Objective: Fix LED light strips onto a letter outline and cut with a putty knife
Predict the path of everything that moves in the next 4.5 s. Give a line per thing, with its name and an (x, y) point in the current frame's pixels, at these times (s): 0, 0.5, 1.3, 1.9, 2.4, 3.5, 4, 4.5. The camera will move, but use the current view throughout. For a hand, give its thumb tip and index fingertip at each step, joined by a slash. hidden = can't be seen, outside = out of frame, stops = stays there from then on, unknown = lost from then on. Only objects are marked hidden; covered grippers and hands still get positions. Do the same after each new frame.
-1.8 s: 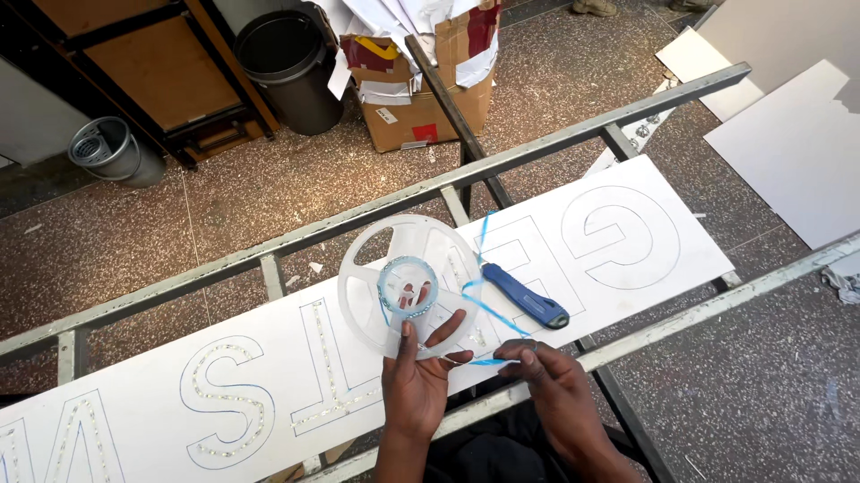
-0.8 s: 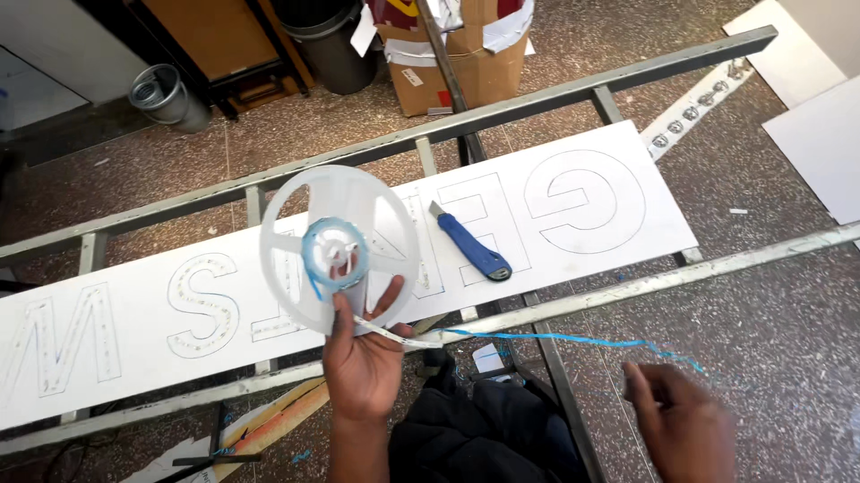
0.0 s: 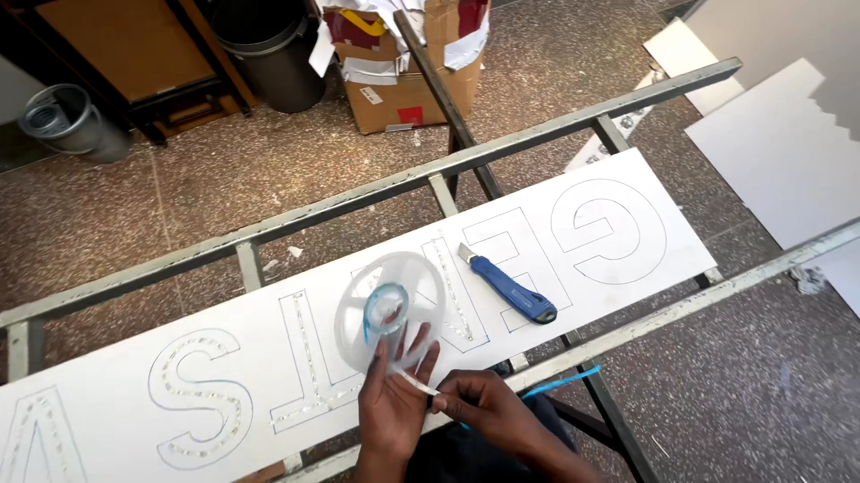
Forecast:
white plastic LED strip reel: (388, 311) (393, 320) (402, 329) (402, 329) (402, 329) (402, 329) (431, 305) (423, 312)
blue adhesive backing strip: (562, 382) (569, 367) (580, 374) (661, 299) (696, 295) stops
white LED light strip: (418, 385) (436, 386) (458, 392) (470, 383) (465, 380) (477, 361) (504, 289) (466, 288)
left hand: (382, 342)/(393, 314) (417, 383)/(437, 364) (477, 402)/(475, 404) (485, 393)/(486, 391) (484, 396)/(485, 389) (481, 410)/(484, 403) (383, 447)/(387, 440) (341, 391)/(307, 351)
right hand: (434, 400)/(437, 412) (445, 397)/(454, 410) (491, 411)/(486, 414) (638, 314)/(662, 276) (493, 387)/(480, 384) (488, 357)/(488, 358) (521, 268)/(517, 278) (486, 268)/(476, 275)

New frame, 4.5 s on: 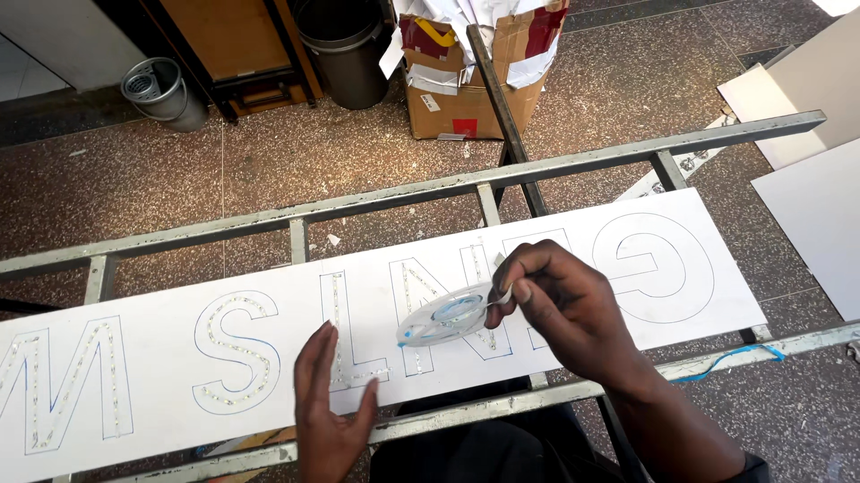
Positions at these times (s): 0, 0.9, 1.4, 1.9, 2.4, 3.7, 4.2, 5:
white plastic LED strip reel: (453, 313) (421, 278) (362, 319) (360, 313) (446, 300) (420, 334) (468, 264) (641, 263)
white LED light strip: (499, 297) (527, 240) (465, 273) (485, 293) (555, 280) (548, 283) (614, 211) (798, 143)
left hand: (360, 377)/(336, 332) (374, 300)/(378, 292) (374, 349)/(406, 308) (378, 342)/(390, 297) (539, 338)/(524, 279) (526, 351)/(515, 332) (517, 302)/(497, 242) (736, 302)/(695, 228)
right hand: (521, 280)/(510, 286) (605, 222)/(596, 230) (509, 261)/(509, 266) (548, 298)/(545, 297) (579, 301)/(566, 299) (566, 279)/(568, 269) (619, 217)/(628, 194) (824, 122)/(831, 92)

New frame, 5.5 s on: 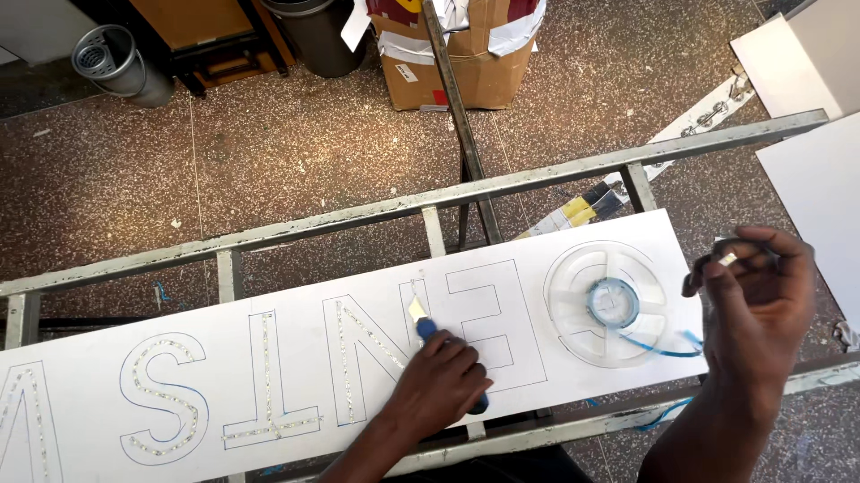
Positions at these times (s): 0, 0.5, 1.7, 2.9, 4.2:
white plastic LED strip reel: (609, 303) (609, 303) (609, 303) (596, 297) (733, 318)
blue utility knife: (443, 354) (431, 356) (399, 354) stops
white LED light strip: (723, 263) (733, 289) (563, 407) (559, 407) (501, 369)
left hand: (491, 383)/(470, 380) (481, 436)/(466, 382) (565, 403)/(555, 396) (504, 444)/(520, 445) (442, 400)/(436, 399)
right hand: (709, 262)/(750, 238) (706, 302)/(753, 259) (555, 417)/(569, 367) (646, 327)/(681, 317) (710, 246)/(726, 272)

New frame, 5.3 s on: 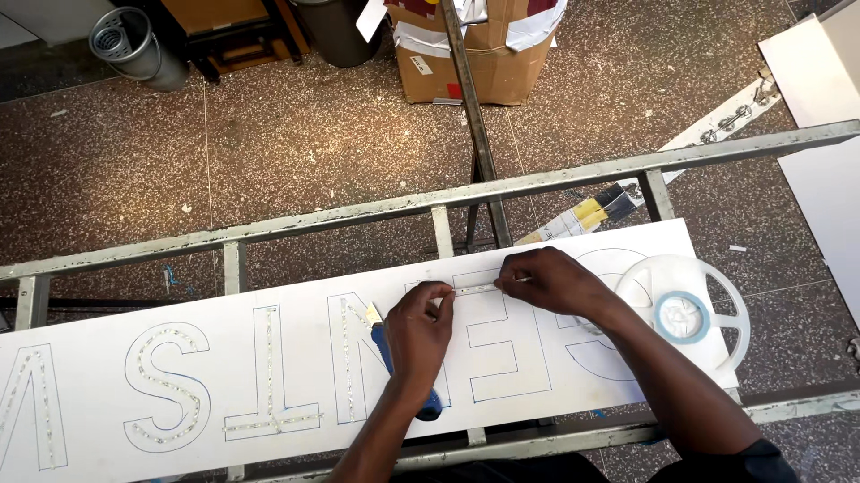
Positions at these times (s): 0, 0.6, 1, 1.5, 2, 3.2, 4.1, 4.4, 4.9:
white LED light strip: (474, 288) (477, 282) (475, 284) (477, 285) (477, 283) (482, 278) (512, 273) stops
left hand: (448, 298)/(448, 292) (457, 306)/(457, 290) (446, 305)/(451, 286) (445, 323)/(455, 292) (449, 329)/(456, 290) (459, 333)/(453, 287) (520, 321)/(508, 272) stops
right hand: (506, 288)/(506, 290) (500, 281)/(505, 285) (503, 280)/(506, 286) (504, 280)/(508, 286) (503, 279)/(507, 284) (522, 269)/(528, 274) (541, 278)/(535, 267) (537, 277)/(536, 274) (526, 282)/(533, 282)

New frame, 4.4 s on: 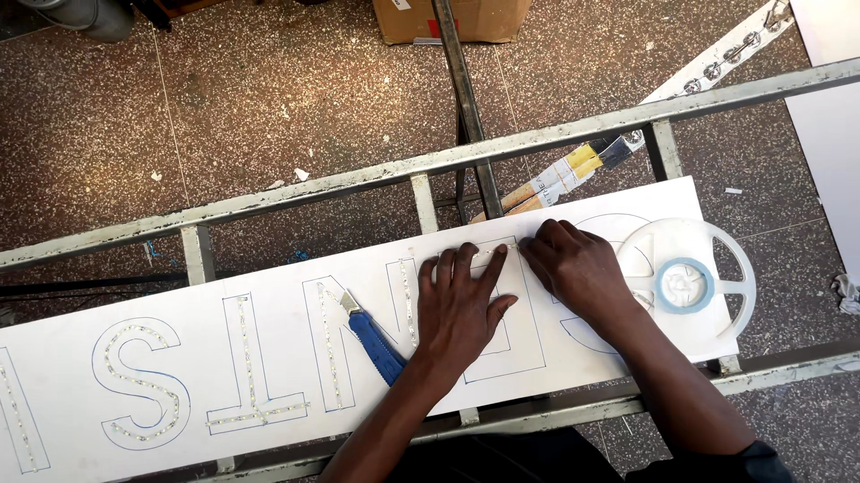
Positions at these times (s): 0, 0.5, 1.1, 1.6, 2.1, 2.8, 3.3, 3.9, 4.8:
white LED light strip: (508, 247) (508, 247) (500, 243) (507, 244) (500, 248) (498, 249) (510, 268) (513, 273) (518, 295)
left hand: (514, 296)/(501, 247) (512, 293)/(502, 249) (496, 286)/(501, 250) (507, 293)/(506, 254) (507, 295)/(504, 251) (494, 289)/(500, 251) (480, 288)/(502, 249) stops
right hand: (532, 250)/(530, 246) (519, 256)/(527, 254) (520, 248)/(523, 243) (525, 237)/(525, 240) (518, 265)/(515, 260) (513, 272)/(510, 263) (520, 299)/(518, 284) (523, 310)/(517, 295) (529, 353)/(528, 332)

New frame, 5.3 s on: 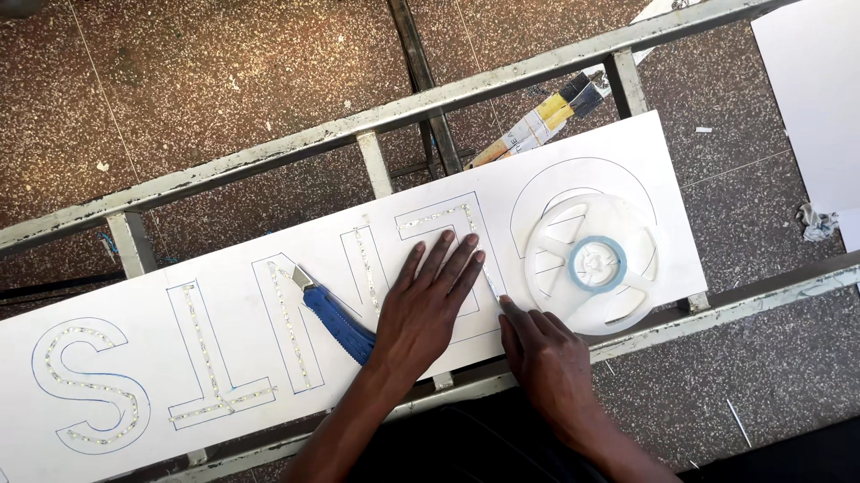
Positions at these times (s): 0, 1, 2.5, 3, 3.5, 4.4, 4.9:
white LED light strip: (484, 262) (482, 272) stops
left hand: (446, 286)/(480, 253) (445, 302)/(486, 270) (447, 303)/(485, 271) (448, 317)/(489, 292) (447, 320)/(490, 294) (451, 340)/(495, 320) (447, 342)/(494, 326)
right hand: (503, 321)/(501, 300) (536, 343)/(534, 333) (506, 338)/(505, 313) (510, 344)/(503, 327) (502, 343)/(506, 341) (505, 351)/(508, 337) (501, 341)/(503, 336)

